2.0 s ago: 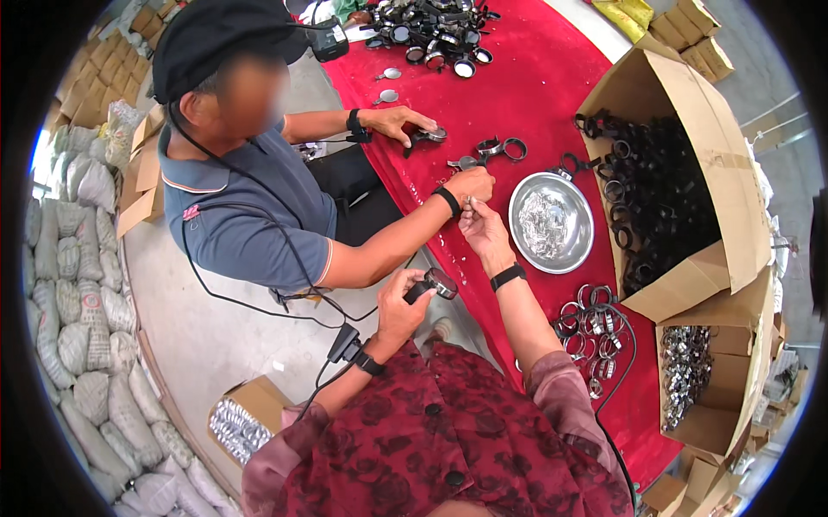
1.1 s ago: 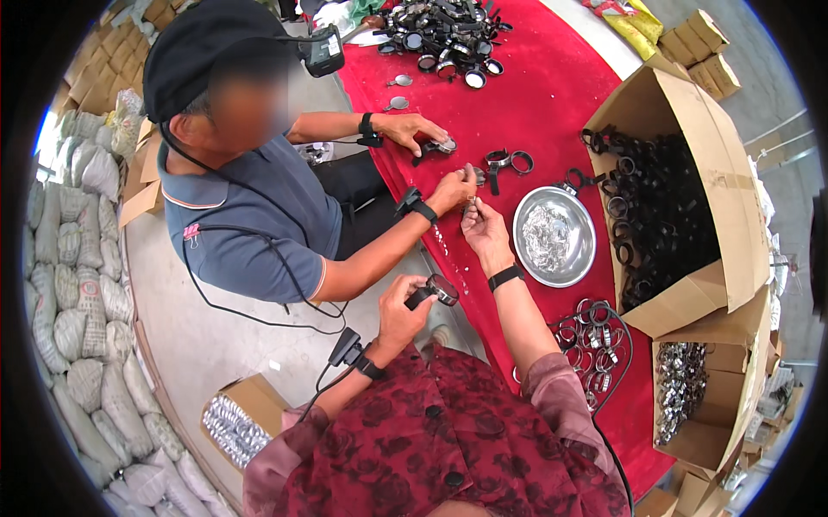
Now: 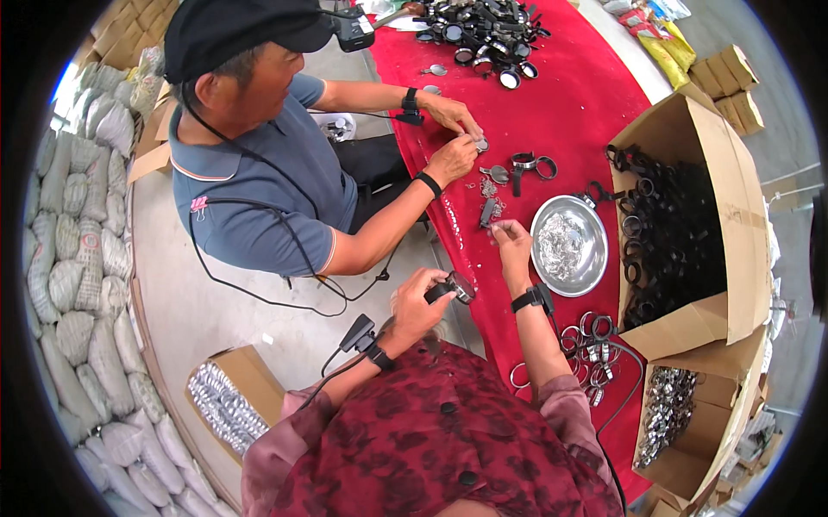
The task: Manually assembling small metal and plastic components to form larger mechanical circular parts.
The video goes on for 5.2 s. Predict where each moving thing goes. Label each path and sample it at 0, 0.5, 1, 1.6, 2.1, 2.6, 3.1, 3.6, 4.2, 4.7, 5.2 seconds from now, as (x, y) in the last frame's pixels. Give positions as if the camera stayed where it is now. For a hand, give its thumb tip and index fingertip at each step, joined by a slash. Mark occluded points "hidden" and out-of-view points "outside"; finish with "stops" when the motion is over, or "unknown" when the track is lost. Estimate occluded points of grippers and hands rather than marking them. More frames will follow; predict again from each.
small metal hinge pin: (493, 227) (498, 241) (499, 249) (500, 252) hidden hidden hidden hidden hidden hidden hidden
right hand: (494, 226)/(493, 226) (496, 237)/(495, 239) (497, 246)/(494, 249) (498, 250)/(496, 250) (494, 268)/(493, 268) stops

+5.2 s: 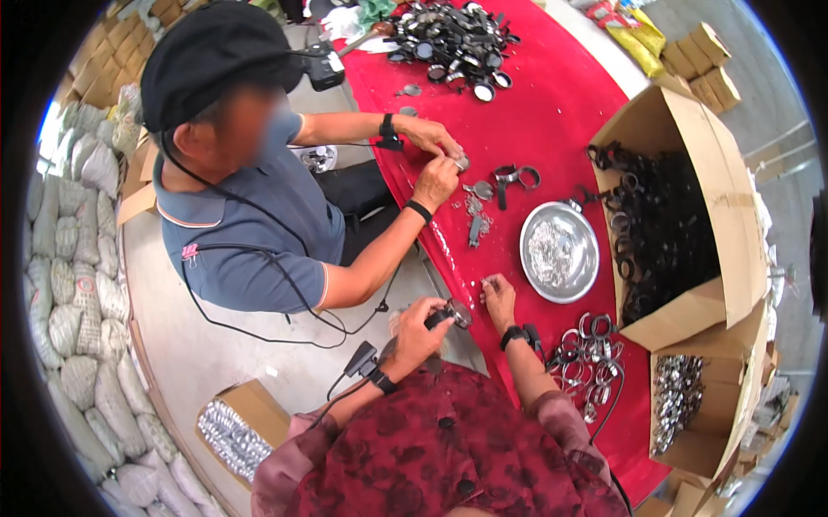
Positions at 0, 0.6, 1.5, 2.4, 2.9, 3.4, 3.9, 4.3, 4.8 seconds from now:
metal ring lid assembly with black handle: (453, 313) (477, 308) (481, 348) (478, 392) (492, 386) (490, 390) (484, 379) (485, 371) (493, 345)
left hand: (452, 319)/(443, 305) (469, 313)/(466, 294) (472, 365)/(474, 336) (474, 395)/(486, 382) (480, 398)/(493, 374) (485, 401)/(499, 378) (478, 389)/(490, 371) (483, 378)/(494, 364) (496, 347)/(503, 340)
right hand: (485, 280)/(484, 282) (495, 319)/(501, 283) (488, 365)/(486, 331) (495, 406)/(482, 356) (493, 406)/(511, 391) (494, 398)/(504, 391) (493, 389)/(499, 382) (494, 380)/(500, 374) (499, 351)/(500, 345)

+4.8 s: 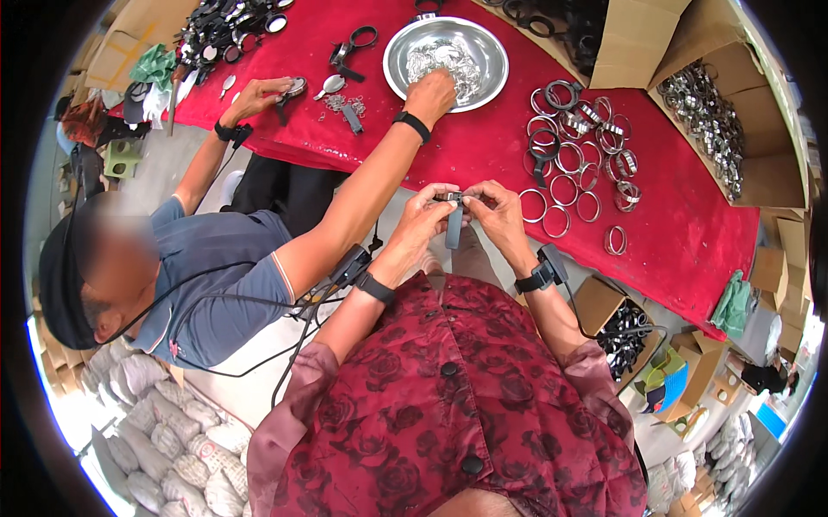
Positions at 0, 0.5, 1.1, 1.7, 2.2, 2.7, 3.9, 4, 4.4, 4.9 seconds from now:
metal ring lid assembly with black handle: (454, 203) (451, 205) (437, 213) (414, 215) (412, 205) (426, 204) (438, 217) stops
left hand: (453, 203)/(459, 190) (448, 202)/(452, 192) (433, 211)/(437, 199) (408, 220)/(412, 204) (406, 208)/(410, 191) (420, 208)/(425, 188) (436, 227)/(439, 202) (436, 228)/(440, 203) (439, 229)/(442, 203) (443, 230)/(448, 208)
right hand: (468, 202)/(464, 196) (464, 201)/(457, 199) (454, 190)/(451, 189) (408, 149)/(408, 144) (424, 155)/(426, 156) (450, 201)/(442, 196) (454, 226)/(449, 220) (455, 229)/(451, 223) (457, 239)/(451, 226) (458, 243)/(454, 231)

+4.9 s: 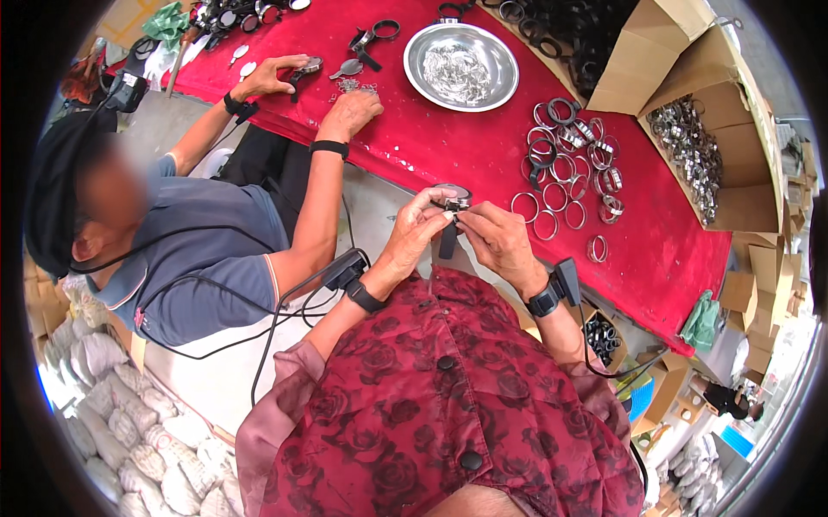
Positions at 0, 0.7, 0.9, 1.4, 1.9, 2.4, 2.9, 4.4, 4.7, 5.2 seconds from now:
metal ring lid assembly with black handle: (452, 204) (459, 209) (461, 211) (462, 216) (457, 219) (457, 217) (460, 216) (465, 219) stops
left hand: (450, 215)/(455, 195) (461, 219)/(465, 194) (464, 223)/(468, 199) (467, 229)/(467, 204) (463, 233)/(466, 207) (457, 223)/(467, 209) (456, 218)/(469, 207) stops
right hand: (464, 229)/(462, 216) (477, 233)/(476, 221) (479, 233)/(479, 222) (479, 236)/(481, 232) (475, 238)/(479, 233) (474, 231)/(480, 232) (469, 230)/(474, 222) (488, 220)/(491, 205) (484, 229)/(485, 213) (480, 225)/(480, 216)

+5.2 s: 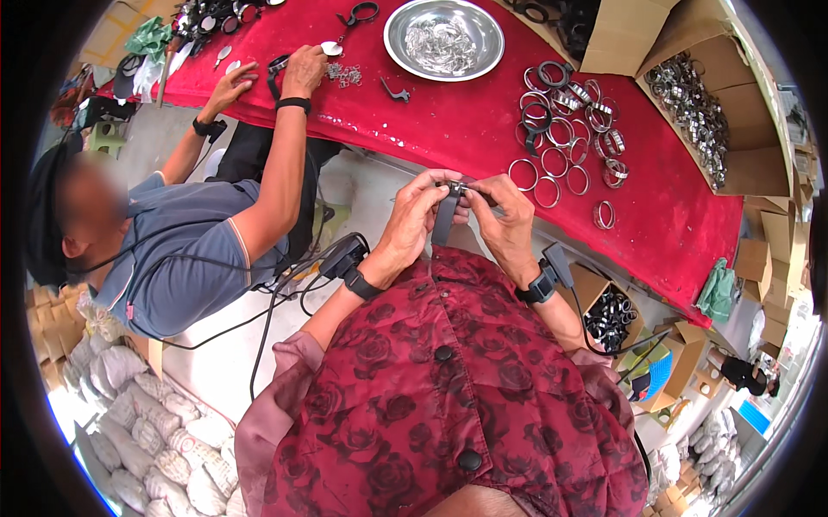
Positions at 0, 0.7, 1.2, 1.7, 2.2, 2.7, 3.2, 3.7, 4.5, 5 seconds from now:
metal ring lid assembly with black handle: (453, 193) (446, 191) (452, 190) (457, 197) (483, 232) (541, 306) (524, 405) (533, 463) (592, 482) (631, 461)
left hand: (441, 186)/(457, 175) (438, 185)/(453, 172) (448, 188)/(458, 177) (453, 193)/(465, 183) (467, 229)/(481, 215) (548, 304)/(553, 290) (533, 407)/(533, 404) (538, 464)/(538, 464) (598, 486)/(597, 486) (631, 461)/(632, 458)
right hand: (472, 194)/(471, 185) (461, 190)/(461, 179) (472, 194)/(466, 181) (476, 205)/(475, 190) (519, 231)/(490, 200) (568, 311)/(555, 277) (528, 416)/(535, 393) (531, 471)/(539, 455) (588, 489)/(593, 474) (598, 466)/(594, 458)

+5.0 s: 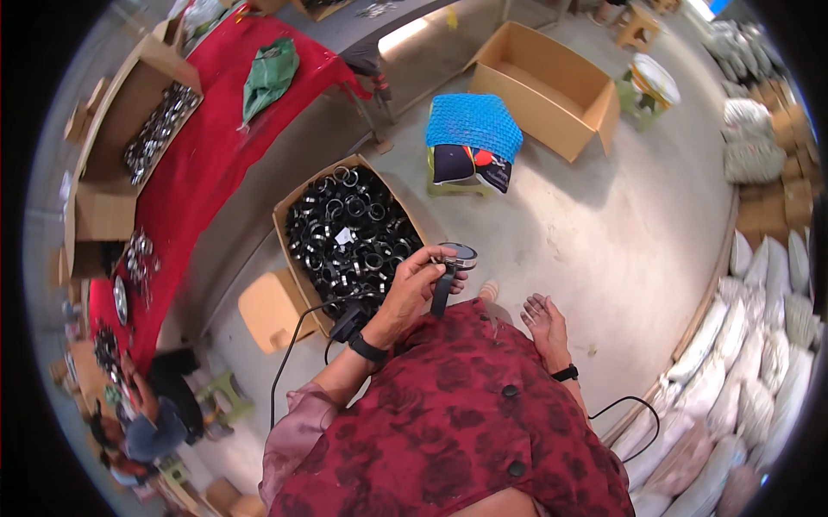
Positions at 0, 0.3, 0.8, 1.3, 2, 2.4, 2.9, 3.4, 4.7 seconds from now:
metal ring lid assembly with black handle: (453, 260) (449, 227) (400, 167) (342, 114) (328, 26) (330, 27) (349, 34) (353, 32) (407, 41)
left hand: (441, 264)/(453, 251) (438, 233)/(444, 219) (390, 174)/(391, 165) (333, 119)/(335, 112) (317, 29)/(321, 28) (321, 30)/(325, 30) (343, 36)/(345, 35) (344, 30)/(344, 31) (401, 41)/(402, 39)
right hand: (550, 295)/(534, 293) (544, 226)/(535, 230) (479, 174)/(481, 153) (460, 144)/(465, 137) (374, 27)/(365, 19) (400, 9)/(399, 7) outside outside (411, 36)/(405, 34)

